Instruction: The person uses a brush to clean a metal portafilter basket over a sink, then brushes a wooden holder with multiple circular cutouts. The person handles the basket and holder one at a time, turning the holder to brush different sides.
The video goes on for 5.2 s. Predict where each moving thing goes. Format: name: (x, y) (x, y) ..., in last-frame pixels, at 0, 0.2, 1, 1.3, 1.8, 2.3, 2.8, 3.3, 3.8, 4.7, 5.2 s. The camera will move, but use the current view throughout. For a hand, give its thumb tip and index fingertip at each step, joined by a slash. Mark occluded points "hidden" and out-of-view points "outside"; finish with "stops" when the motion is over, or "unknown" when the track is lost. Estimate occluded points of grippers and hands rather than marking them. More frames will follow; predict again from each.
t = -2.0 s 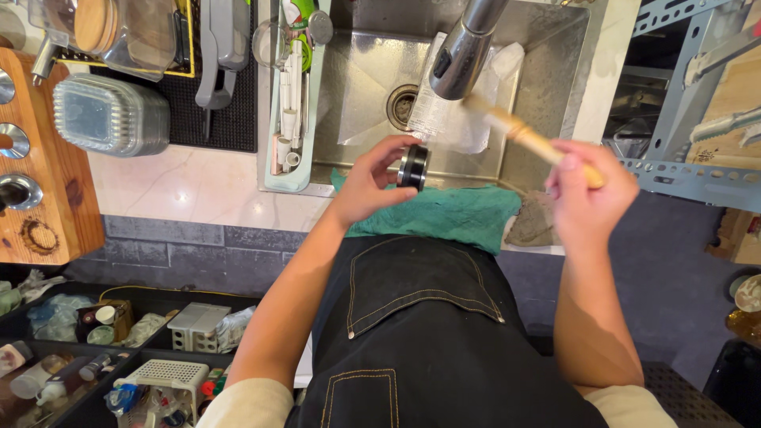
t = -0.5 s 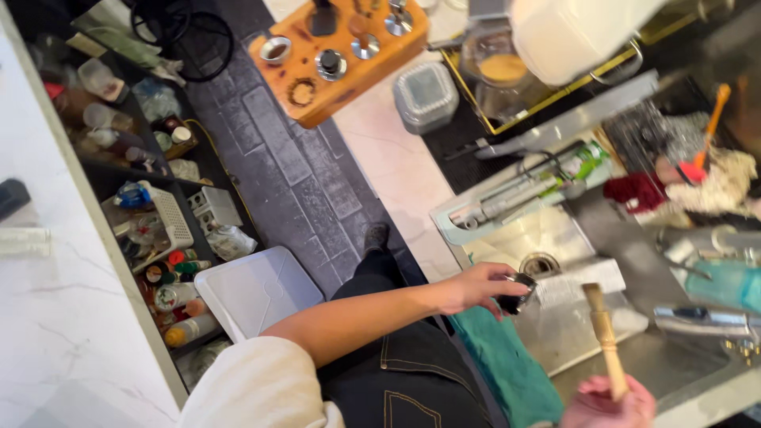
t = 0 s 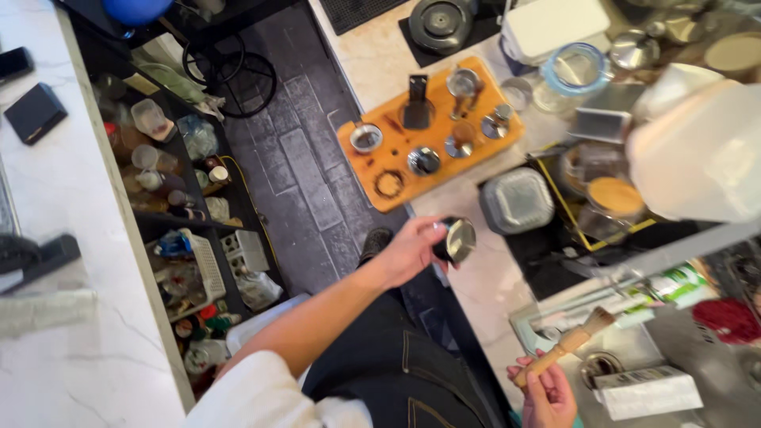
wooden-handled brush: (565, 347) (554, 333) (498, 279) (459, 195) (476, 211) (404, 56) (435, 68) (423, 78) (537, 99) (543, 131) (527, 129)
black and silver coffee distributor: (455, 240) (404, 168) (403, 87) stops
metal dosing ring: (366, 138) (366, 138) (366, 138) (371, 143) (371, 77) (386, 78) stops
black-handled tamper: (423, 160) (423, 160) (423, 160) (423, 160) (438, 180) (392, 64) (436, 89) (427, 93) (435, 76) stops
metal portafilter basket: (463, 82) (463, 82) (463, 82) (463, 82) (463, 82) (463, 82) (463, 82) (463, 82) (463, 82) (482, 95) (476, 109)
all-steel tamper: (497, 121) (497, 121) (497, 121) (497, 121) (497, 121) (497, 121) (497, 121) (497, 121) (504, 131) (514, 140) (506, 141)
left hand: (441, 228)/(462, 230) (392, 162)/(401, 156) (403, 104)/(396, 73) (369, 177)/(369, 168) (371, 100)/(367, 97) (320, 76)/(356, 73) (269, 90)/(318, 81) (333, 101)/(377, 119) (438, 88)/(449, 84) (470, 120)/(471, 111) (472, 113)/(467, 109)
right hand: (535, 378)/(543, 356) (519, 350)/(531, 331) (452, 273)/(457, 275) (427, 198)/(454, 189) (450, 205)/(469, 203) (405, 75)/(424, 70) (438, 95)/(467, 84) (432, 98)/(449, 91) (515, 119)/(542, 121) (522, 146)/(534, 154) (516, 146)/(534, 144)

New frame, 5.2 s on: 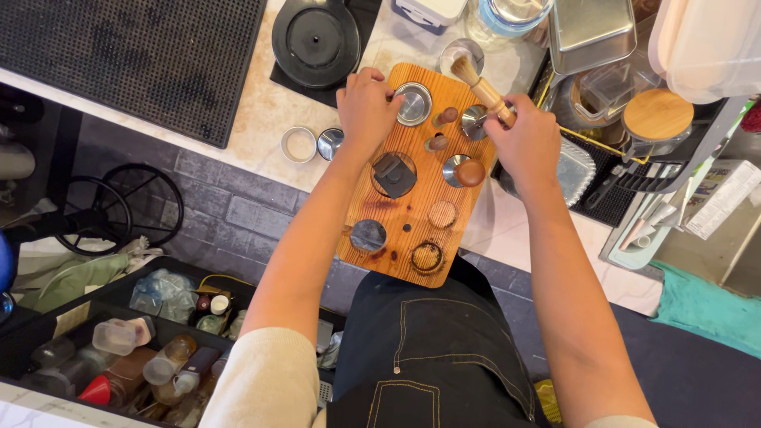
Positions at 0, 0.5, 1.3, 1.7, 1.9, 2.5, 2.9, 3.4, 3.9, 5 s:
wooden-handled brush: (484, 92) (514, 94) (243, 115) (231, 92) (269, 63) (441, 55) (419, 11) (400, 29) (444, 159) (535, 236)
metal portafilter basket: (411, 103) (401, 89) (238, 123) stops
all-steel tamper: (476, 122) (485, 124) (278, 121) (274, 107) (272, 99) stops
wooden-handled tamper: (464, 172) (464, 172) (464, 172) (464, 172) (464, 172) (464, 172) (464, 172) (464, 172) (443, 171) (537, 244)
small reddish wooden-handled tool: (446, 117) (446, 117) (446, 117) (446, 117) (443, 113) (435, 102) (421, 46) (386, 43) (401, 48) (401, 48)
small brown wooden-handled tool: (438, 143) (438, 143) (438, 143) (438, 143) (432, 141) (413, 135) (355, 42) (352, 45) (363, 46) (363, 46)
black metal stand: (392, 175) (392, 175) (392, 175) (392, 175) (392, 175) (392, 175) (392, 175) (392, 175) (378, 167) (460, 225)
left hand: (402, 103)/(393, 101) (390, 82)/(383, 81) (244, 151)/(240, 161) (306, 188)/(303, 182) (351, 195)/(352, 163) (410, 157)/(423, 131) (360, 54)/(355, 36) (366, 51)/(357, 45) (362, 159)/(357, 144) (444, 222)/(438, 226)
right hand: (488, 118)/(502, 101) (501, 117)/(520, 109) (281, 125)/(285, 103) (270, 106)/(277, 90) (316, 88)/(328, 63) (442, 89)/(458, 89) (422, 43)/(439, 25) (407, 64)/(419, 46) (442, 177)/(460, 162) (534, 252)/(553, 236)

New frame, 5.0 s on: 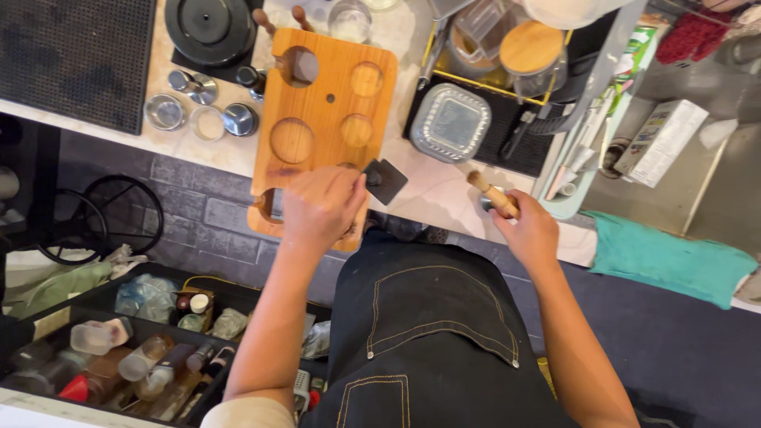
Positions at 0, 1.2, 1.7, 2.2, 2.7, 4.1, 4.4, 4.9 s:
wooden-handled brush: (492, 195) (553, 240) (584, 259) (663, 272) (685, 316) (698, 316) (696, 307) (690, 307)
wooden-handled tamper: (491, 202) (485, 182) stops
black metal stand: (382, 181) (407, 166) stops
left hand: (361, 178)/(353, 182) (347, 206)/(429, 179) (442, 179)/(541, 169) (723, 146)/(723, 131) (689, 73)/(717, 37) (749, 109)/(713, 118) (728, 148)/(712, 144) (723, 144)/(742, 131)
right hand: (493, 212)/(510, 193) (531, 234)/(538, 215) (559, 252)/(562, 234) (646, 270)/(649, 253) (675, 308)/(669, 295) (687, 310)/(675, 297) (680, 305)/(666, 289) (666, 304)/(661, 281)

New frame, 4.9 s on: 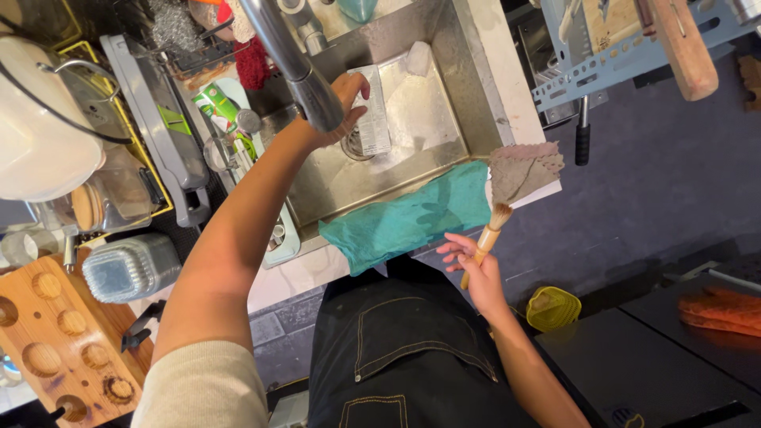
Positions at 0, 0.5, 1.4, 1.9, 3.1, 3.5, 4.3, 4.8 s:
wooden-handled brush: (487, 241) (488, 238) (509, 228) (545, 229) (221, 321) (194, 383) (232, 380) (273, 368)
wooden holder with circular cutouts: (65, 345) (65, 345) (65, 345) (65, 345) (65, 345) (65, 345) (60, 352) (49, 384)
left hand: (365, 111)/(363, 93) (351, 71)/(350, 42) (391, 197)/(415, 189) (429, 240)/(423, 211) (247, 402)/(249, 393) (138, 368)/(153, 357) (149, 357)/(155, 350) (167, 388)/(161, 380)
right hand: (461, 255)/(448, 236) (462, 252)/(450, 235) (474, 242)/(465, 238) (492, 242)/(482, 241) (227, 335)/(222, 337) (196, 392)/(200, 380) (228, 385)/(227, 378) (265, 379)/(265, 371)

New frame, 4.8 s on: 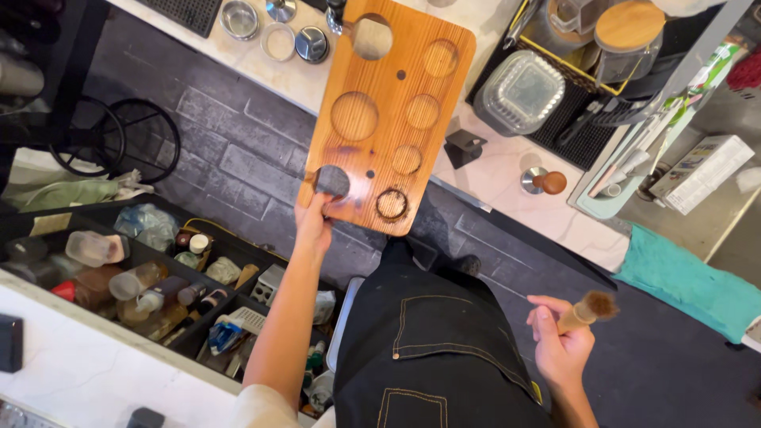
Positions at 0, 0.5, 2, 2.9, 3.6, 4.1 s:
wooden-handled brush: (580, 315) (692, 357) outside outside (740, 272) (720, 257)
wooden holder with circular cutouts: (386, 115) (583, 271) outside outside outside outside
left hand: (328, 196)/(321, 182) (403, 324)/(386, 293) (627, 362)/(638, 351) (591, 342)/(591, 288) (617, 347)/(623, 284) (638, 363)/(634, 293)
right hand: (541, 310)/(535, 300) (660, 370)/(672, 369) outside outside outside/(743, 301) (744, 291)/(734, 275)

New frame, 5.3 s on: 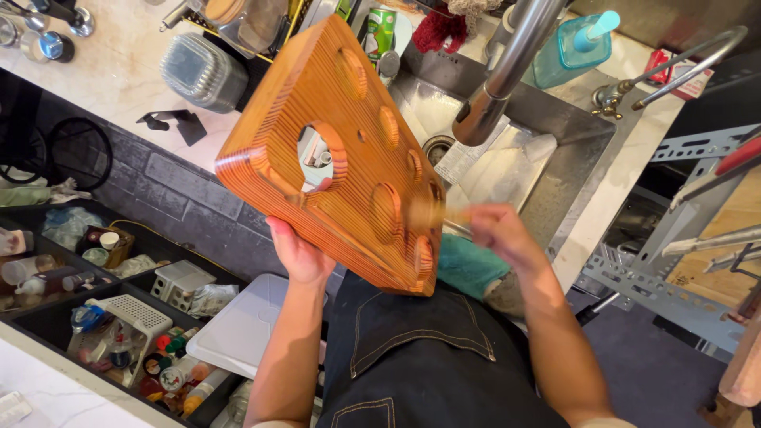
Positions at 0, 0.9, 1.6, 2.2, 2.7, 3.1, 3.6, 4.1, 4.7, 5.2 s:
wooden-handled brush: (442, 214) (448, 160) (438, 216) (464, 213) (452, 224) (476, 176) (466, 192) (459, 202) (446, 213) (456, 186)
wooden holder with circular cutouts: (339, 160) (342, 166) (341, 158) (344, 157) (346, 154) (351, 147) stops
left hand: (265, 220)/(286, 176) (284, 225)/(302, 182) (288, 225)/(303, 181) (291, 216)/(302, 170) (295, 214)/(308, 167) (309, 215)/(322, 170) (312, 210)/(324, 172) (314, 215)/(326, 174) (301, 217)/(311, 167) (279, 209)/(297, 163)
right hand: (470, 214)/(454, 210) (483, 196)/(472, 188) (470, 232)/(467, 213) (483, 221)/(478, 202) (486, 228)/(474, 213) (503, 193)/(503, 177) (496, 209)/(493, 193) (485, 210)/(477, 198) (476, 214)/(467, 207) (482, 190)/(474, 180)

